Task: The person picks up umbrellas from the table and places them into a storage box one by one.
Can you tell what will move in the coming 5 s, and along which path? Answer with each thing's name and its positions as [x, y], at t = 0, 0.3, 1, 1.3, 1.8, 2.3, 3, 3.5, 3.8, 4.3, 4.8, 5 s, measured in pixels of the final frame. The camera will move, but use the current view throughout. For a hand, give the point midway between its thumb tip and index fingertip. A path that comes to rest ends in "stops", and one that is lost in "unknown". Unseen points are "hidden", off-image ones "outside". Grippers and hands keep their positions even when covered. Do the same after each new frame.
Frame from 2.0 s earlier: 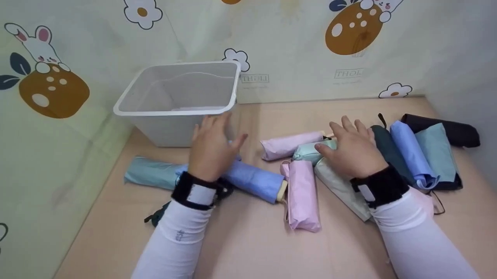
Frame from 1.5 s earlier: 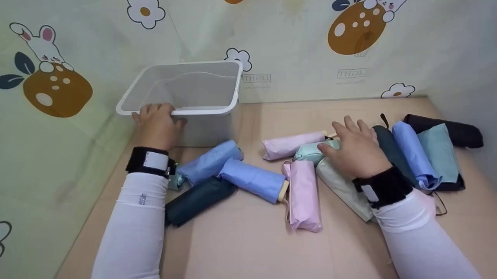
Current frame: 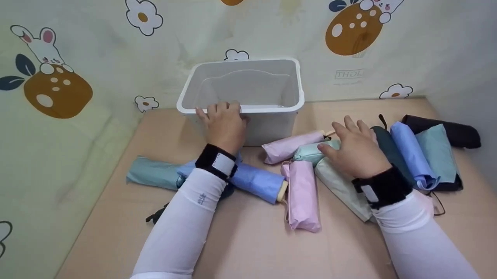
white plastic storage box: [242, 99] [252, 97] [271, 96] [281, 96] [290, 96] [291, 98] stops
light teal folded umbrella: [439, 157] [439, 157] [439, 157] [439, 157] [439, 157] [439, 157] [437, 156] [445, 145] [404, 106] [317, 73] [310, 93] [310, 95]
left hand: [239, 116] [250, 115] [272, 113] [283, 113] [286, 115] [254, 119] stops

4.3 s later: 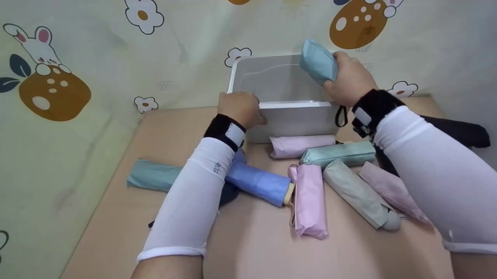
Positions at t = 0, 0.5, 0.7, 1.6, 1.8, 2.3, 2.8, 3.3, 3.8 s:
light teal folded umbrella: [325, 67] [316, 89] [317, 90] [316, 94] [316, 96] [316, 99] [317, 100] hidden hidden
right hand: [329, 72] [319, 88] [320, 89] [316, 100] [316, 102] [324, 99] [324, 100] [323, 98] [322, 97]

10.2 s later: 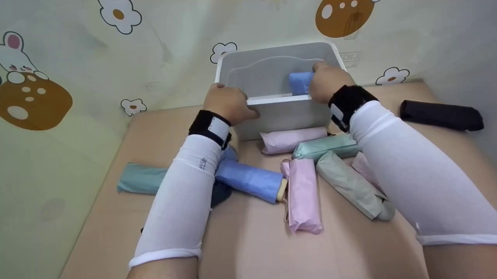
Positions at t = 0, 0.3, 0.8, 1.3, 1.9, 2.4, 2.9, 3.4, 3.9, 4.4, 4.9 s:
blue folded umbrella: [304, 83] [304, 83] [304, 84] [301, 88] [305, 89] [305, 90] [303, 93] [305, 94] [305, 92] [301, 90] [300, 94]
right hand: [311, 78] [311, 79] [311, 80] [310, 81] [312, 92] [314, 92] [315, 91] [308, 91] [304, 90] [308, 83] [308, 85]

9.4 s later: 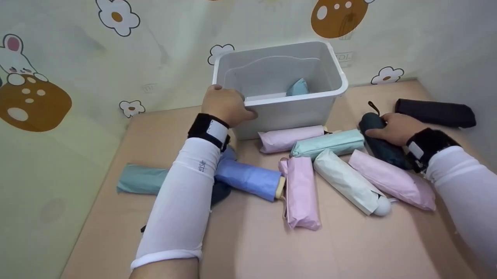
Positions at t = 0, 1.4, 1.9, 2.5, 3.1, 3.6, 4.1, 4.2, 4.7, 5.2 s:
dark green folded umbrella: [384, 143] [383, 143] [383, 144] [383, 143] [380, 142] [385, 130] [377, 77] [369, 66] [305, 58] [303, 67]
right hand: [373, 129] [374, 130] [375, 130] [374, 135] [376, 144] [381, 124] [372, 71] [363, 60] [302, 55] [303, 68]

